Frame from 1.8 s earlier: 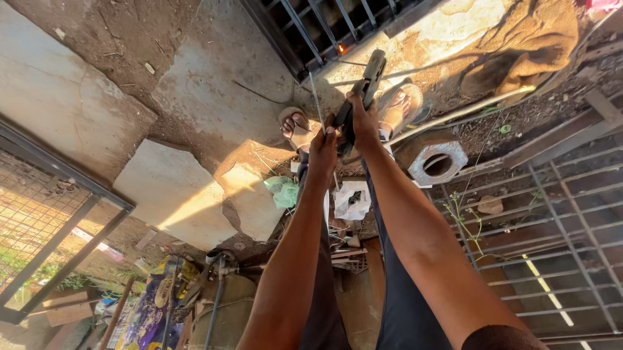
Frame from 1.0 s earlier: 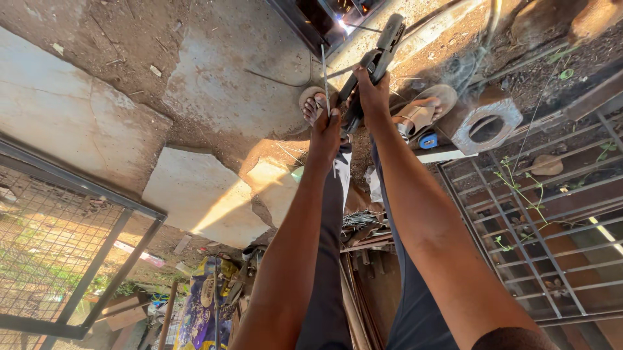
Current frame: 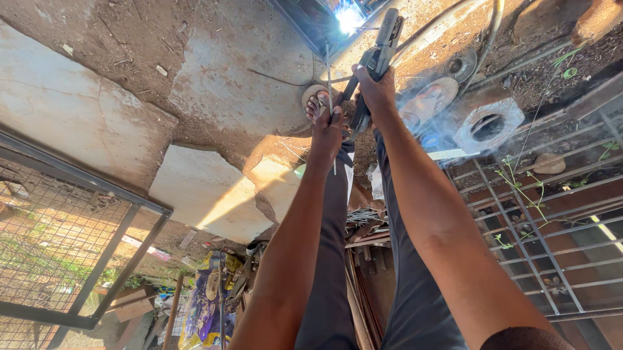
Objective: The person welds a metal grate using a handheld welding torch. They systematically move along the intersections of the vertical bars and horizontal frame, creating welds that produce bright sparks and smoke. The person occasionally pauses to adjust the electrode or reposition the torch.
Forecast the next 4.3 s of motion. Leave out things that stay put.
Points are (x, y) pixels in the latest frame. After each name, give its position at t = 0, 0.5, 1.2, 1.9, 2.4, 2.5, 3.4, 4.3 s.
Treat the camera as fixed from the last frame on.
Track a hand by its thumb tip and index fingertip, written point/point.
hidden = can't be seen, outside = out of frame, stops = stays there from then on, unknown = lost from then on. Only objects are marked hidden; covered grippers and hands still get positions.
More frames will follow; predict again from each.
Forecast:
welding electrode holder with cable: (380, 58) (378, 58) (375, 56) (372, 56) (350, 62) (341, 68) outside outside
long welding electrode rod: (331, 109) (332, 110) (331, 110) (333, 111) (332, 107) (332, 101) (26, 67) outside
short welding electrode rod: (368, 28) (367, 29) (363, 30) (358, 39) hidden hidden hidden outside
dark safety glasses: hidden hidden hidden hidden hidden hidden (34, 54) outside
left hand: (338, 110)/(338, 96) (339, 109)/(340, 97) (339, 111)/(341, 102) (342, 113)/(344, 105) (335, 114)/(334, 109) (334, 109)/(335, 108) (11, 44)/(31, 33) outside
right hand: (356, 66)/(371, 70) (355, 67)/(371, 70) (350, 71)/(374, 65) (348, 75)/(376, 68) (329, 95)/(359, 77) (324, 98)/(353, 74) outside outside

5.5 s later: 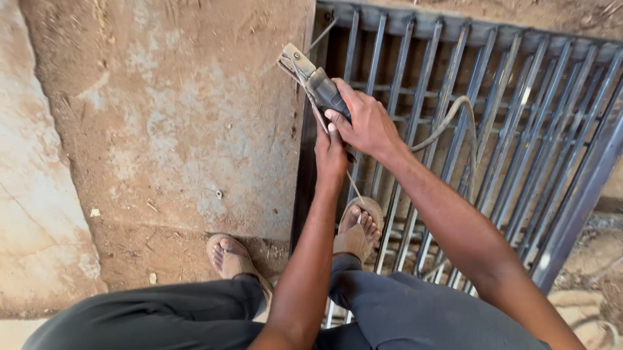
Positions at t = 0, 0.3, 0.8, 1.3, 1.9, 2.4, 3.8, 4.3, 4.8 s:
short welding electrode rod: (321, 35) (327, 46) (315, 52) (305, 53) (308, 50) hidden (316, 48) stops
left hand: (332, 122)/(323, 106) (334, 127)/(338, 116) (332, 125)/(342, 121) (332, 126)/(331, 113) (333, 123)/(338, 112) (335, 123)/(336, 110) (340, 125)/(331, 107) (341, 125)/(339, 110) (345, 131)/(332, 111)
right hand: (328, 113)/(337, 77) (332, 113)/(344, 83) (327, 115)/(337, 83) (323, 113)/(331, 83) (326, 109)/(333, 79) (327, 107)/(339, 73) (333, 107)/(340, 79) (335, 106)/(342, 81) (338, 121)/(344, 88)

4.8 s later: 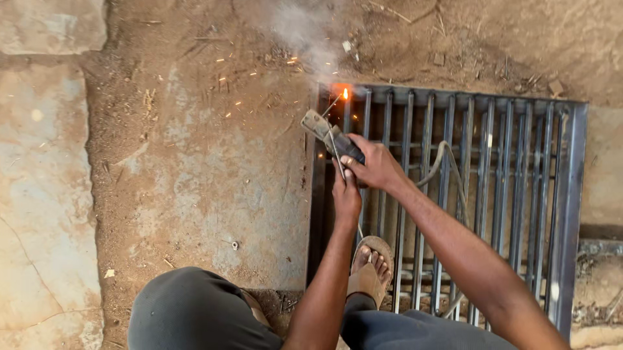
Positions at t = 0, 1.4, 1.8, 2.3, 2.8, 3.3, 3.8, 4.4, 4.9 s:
welding electrode holder with cable: (338, 142) (357, 136) (358, 129) (354, 122) (354, 119) (358, 121) (361, 123) (366, 127) (368, 128)
long welding electrode rod: (346, 183) (350, 176) (350, 173) (351, 172) stops
short welding electrode rod: (332, 105) hidden hidden (339, 88) hidden hidden hidden hidden hidden
left hand: (349, 169)/(337, 155) (353, 163)/(358, 160) (352, 160)/(353, 152) (354, 159)/(354, 149) (354, 157)/(353, 147) (355, 157)/(350, 148) (354, 155)/(353, 145) (355, 154)/(362, 156) (354, 155)/(356, 148)
right hand: (345, 159)/(350, 136) (354, 144)/(363, 124) (356, 141)/(363, 125) (357, 138)/(363, 123) (357, 136)/(365, 121) (356, 133)/(366, 112) (360, 132)/(362, 118) (363, 131)/(367, 120) (366, 131)/(374, 119)

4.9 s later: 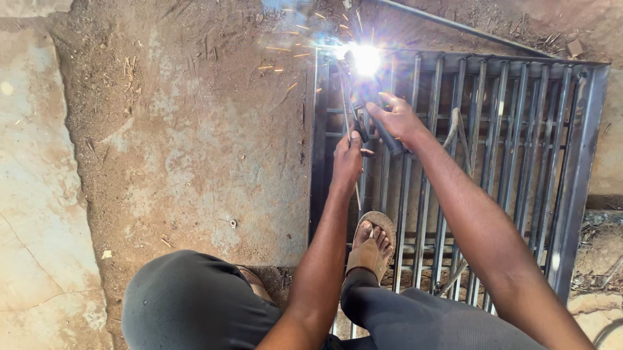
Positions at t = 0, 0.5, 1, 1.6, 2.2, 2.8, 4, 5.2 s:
welding electrode holder with cable: (371, 102) (371, 103) (375, 105) (363, 92) (377, 86) (381, 92) (388, 92) (391, 97)
left hand: (356, 131)/(357, 124) (358, 132)/(366, 138) (360, 133)/(366, 137) (363, 132)/(370, 128) (364, 130)/(365, 119) (366, 130)/(374, 132) (366, 128)/(368, 120) (368, 130)/(377, 135)
right hand: (369, 106)/(377, 93) (368, 111)/(372, 100) (367, 111)/(377, 97) (362, 109)/(374, 91) (376, 103)/(383, 88) (381, 107)/(393, 91) (382, 104)/(393, 88) (386, 106)/(395, 94)

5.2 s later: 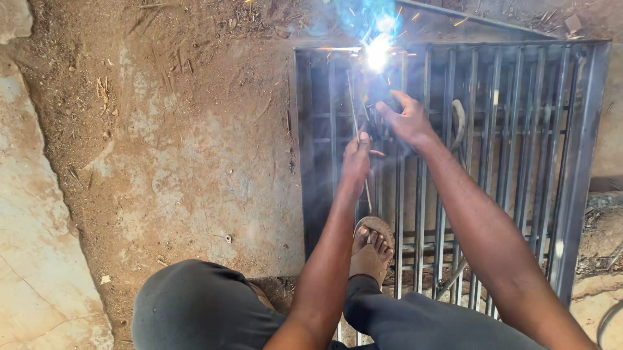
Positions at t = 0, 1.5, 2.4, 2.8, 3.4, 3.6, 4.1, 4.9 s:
welding electrode holder with cable: (384, 95) (388, 87) (398, 83) (407, 84) (363, 101) (341, 102) (379, 81) (419, 41)
long welding electrode rod: (360, 144) (377, 146) (354, 150) (354, 149) (343, 150) (336, 153) (323, 152) (333, 134)
dark safety glasses: (375, 155) (393, 156) (373, 163) (373, 162) (365, 157) (354, 152) (327, 139) (322, 147)
left hand: (365, 131)/(373, 135) (381, 129)/(383, 119) (357, 137)/(365, 129) (357, 137)/(364, 128) (346, 136)/(361, 135) (342, 139)/(346, 135) (326, 137)/(333, 136) (333, 134)/(337, 140)
right hand: (380, 106)/(387, 92) (392, 97)/(392, 94) (403, 92)/(403, 91) (411, 93)/(410, 95) (374, 107)/(374, 106) (342, 126)/(354, 104) (389, 109)/(396, 69) (422, 57)/(441, 48)

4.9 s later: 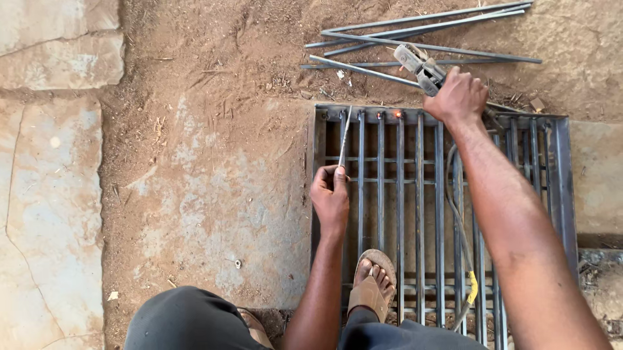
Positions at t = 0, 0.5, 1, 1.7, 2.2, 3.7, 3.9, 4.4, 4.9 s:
welding electrode holder with cable: (431, 79) (453, 112) (446, 79) (435, 146) (425, 170) (406, 200) (397, 204) (392, 190) (369, 176)
long welding electrode rod: (341, 167) (348, 178) (358, 184) (337, 179) (341, 177) (393, 124) (387, 132) (388, 128) (365, 133)
dark safety glasses: (329, 179) (335, 186) (345, 191) (329, 187) (327, 182) hidden hidden hidden hidden
left hand: (340, 168)/(344, 173) (349, 176)/(350, 182) (362, 183)/(360, 189) (345, 175)/(344, 173) (349, 171)/(348, 170) (384, 219)/(399, 213) (382, 222)/(396, 225) (381, 217)/(395, 210) (364, 209)/(380, 220)
right hand: (434, 94)/(452, 87) (450, 131)/(472, 128) (435, 94)/(463, 96) (435, 167)/(426, 158) (423, 199)/(413, 183) (393, 224)/(415, 205) (384, 227)/(406, 213) (386, 212)/(403, 197) (379, 201)/(384, 189)

